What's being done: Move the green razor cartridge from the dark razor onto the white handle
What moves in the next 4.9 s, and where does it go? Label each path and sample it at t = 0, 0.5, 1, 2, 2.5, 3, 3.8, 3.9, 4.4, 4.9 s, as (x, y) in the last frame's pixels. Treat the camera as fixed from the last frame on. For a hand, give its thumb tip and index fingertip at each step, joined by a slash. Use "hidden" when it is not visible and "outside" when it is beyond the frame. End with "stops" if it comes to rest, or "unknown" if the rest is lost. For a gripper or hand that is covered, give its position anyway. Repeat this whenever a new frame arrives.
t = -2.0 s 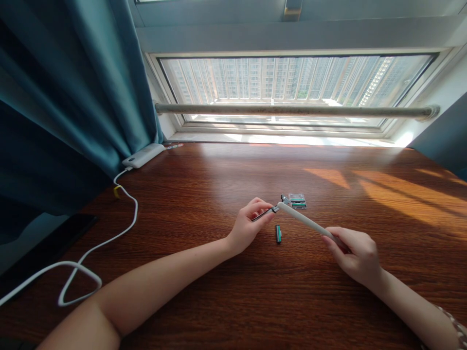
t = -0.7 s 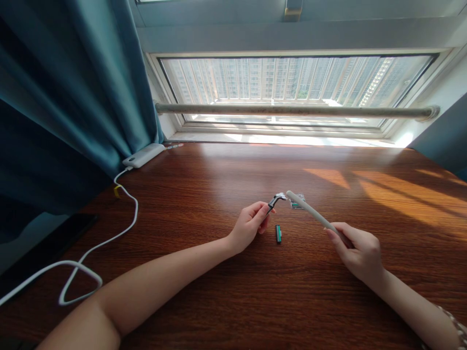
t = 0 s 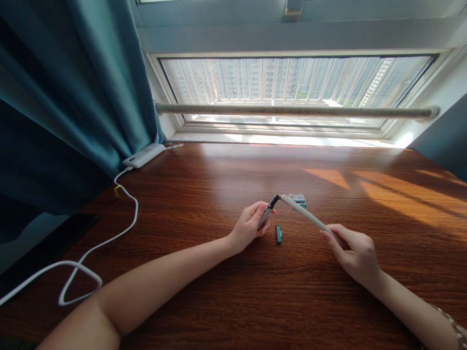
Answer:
black and silver razor handle: (267, 212) (267, 212) (268, 217) (266, 221) (266, 221) (262, 224) (262, 224) (263, 224) (263, 223) (258, 209)
white toothbrush-like handle: (312, 218) (311, 218) (306, 222) (305, 225) (318, 213) (309, 221) (308, 222) (311, 219) (305, 227) (313, 215)
left hand: (265, 205)/(275, 213) (269, 207)/(275, 215) (271, 210)/(276, 221) (276, 214)/(271, 219) (275, 214)/(271, 219) (268, 209)/(278, 224) (270, 211)/(282, 224) (269, 211)/(281, 224) (268, 210)/(280, 223) (265, 201)/(269, 209)

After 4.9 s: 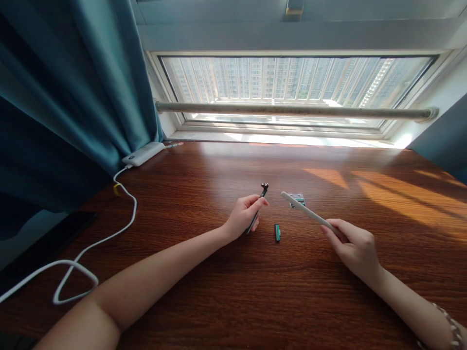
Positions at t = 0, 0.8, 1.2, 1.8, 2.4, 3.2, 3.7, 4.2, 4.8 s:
white toothbrush-like handle: (312, 214) (304, 220) (304, 217) (308, 216) (317, 212) (305, 218) (320, 220) (310, 230) (308, 225)
green razor cartridge: (277, 232) (277, 232) (277, 232) (277, 232) (291, 239) (297, 245) (285, 228) (277, 214) (277, 213)
left hand: (264, 200)/(268, 207) (262, 207)/(258, 206) (261, 207)/(260, 205) (285, 245)/(284, 223) (293, 252)/(291, 230) (300, 268)/(303, 236) (289, 243)/(290, 221) (279, 225)/(279, 208) (277, 222)/(280, 206)
right hand: (325, 230)/(324, 228) (318, 231)/(323, 234) (321, 230)/(319, 231) (322, 230)/(320, 230) (316, 231)/(320, 241) (302, 246)/(305, 251) (326, 231)/(328, 255) (318, 243)/(323, 250) (319, 236)/(318, 238)

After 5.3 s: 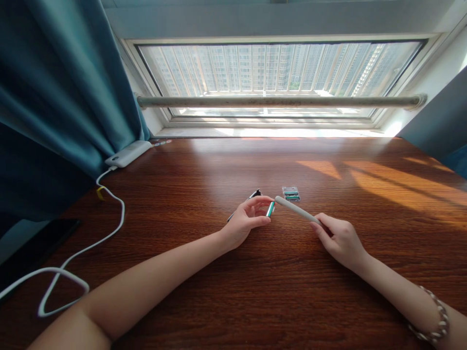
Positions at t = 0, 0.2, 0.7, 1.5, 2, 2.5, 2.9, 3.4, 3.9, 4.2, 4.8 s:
white toothbrush-like handle: (304, 214) (300, 222) (301, 221) (303, 215) (300, 220) (299, 225) (300, 225) (303, 219) (302, 217) (303, 213) (302, 218)
left hand: (272, 220)/(273, 202) (272, 221)/(273, 203) (273, 223)/(272, 204) (273, 222)/(271, 204) (274, 223)/(272, 204) (274, 225)/(272, 207) (272, 225)/(271, 207) (274, 228)/(272, 208) (274, 227)/(274, 206) (272, 224)/(275, 205) (262, 206)/(272, 199)

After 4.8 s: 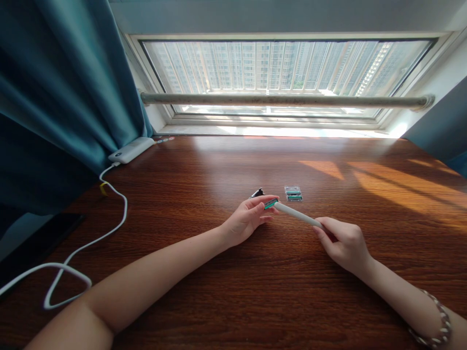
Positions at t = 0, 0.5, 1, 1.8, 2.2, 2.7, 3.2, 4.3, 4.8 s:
white toothbrush-like handle: (304, 218) (309, 214) (304, 218) (303, 218) (304, 219) (301, 225) (305, 221) (312, 242) (293, 265)
green razor cartridge: (271, 204) (273, 206) (274, 210) (271, 209) (271, 209) (272, 211) (272, 213) (278, 221) (281, 229)
left hand: (265, 205)/(276, 198) (271, 214)/(276, 200) (276, 225)/(276, 204) (274, 221)/(272, 194) (275, 223)/(270, 192) (276, 227)/(270, 193) (277, 228)/(271, 193) (281, 240)/(277, 200) (283, 249)/(284, 207)
right hand: (316, 230)/(313, 227) (319, 228)/(316, 225) (315, 231)/(312, 229) (314, 232)/(311, 231) (315, 233)/(311, 229) (314, 235)/(310, 230) (316, 233)/(312, 228) (310, 245)/(299, 224) (304, 256)/(288, 233)

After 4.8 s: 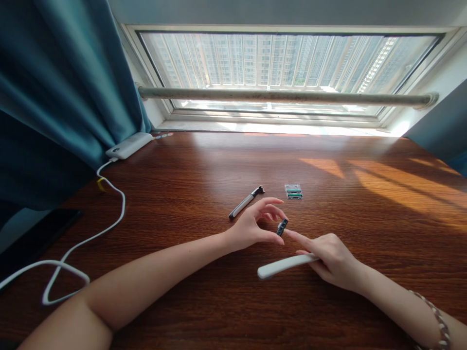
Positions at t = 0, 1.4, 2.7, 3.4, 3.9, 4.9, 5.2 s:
white toothbrush-like handle: (293, 262) (308, 227) (305, 220) (304, 223) (306, 220) (306, 215) (306, 216)
green razor cartridge: (282, 227) (276, 218) stops
left hand: (284, 247)/(285, 205) (280, 238)/(272, 196) (280, 234)/(272, 198) (279, 235)/(272, 201) stops
right hand: (304, 254)/(288, 231) (318, 236)/(309, 227) (315, 229)/(313, 224) (313, 231)/(310, 227) (313, 230)/(310, 227) (316, 225)/(313, 226) (315, 225)/(312, 227)

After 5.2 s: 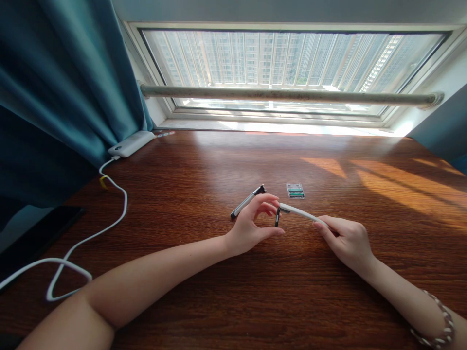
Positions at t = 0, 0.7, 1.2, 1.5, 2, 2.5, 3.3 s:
green razor cartridge: (277, 217) (275, 215) (276, 215) (276, 218) (277, 217) (278, 221) (288, 236)
left hand: (283, 237)/(277, 202) (283, 230)/(278, 221) (282, 223)/(284, 221) (281, 224)/(284, 222) (282, 224)/(284, 223) (283, 228)/(286, 224) (288, 243)/(295, 236)
right hand: (317, 225)/(314, 227) (319, 228)/(315, 225) (321, 228)/(319, 225) (318, 229)/(317, 225) (319, 228)/(318, 225) (319, 227)/(317, 225) (295, 242)/(293, 237)

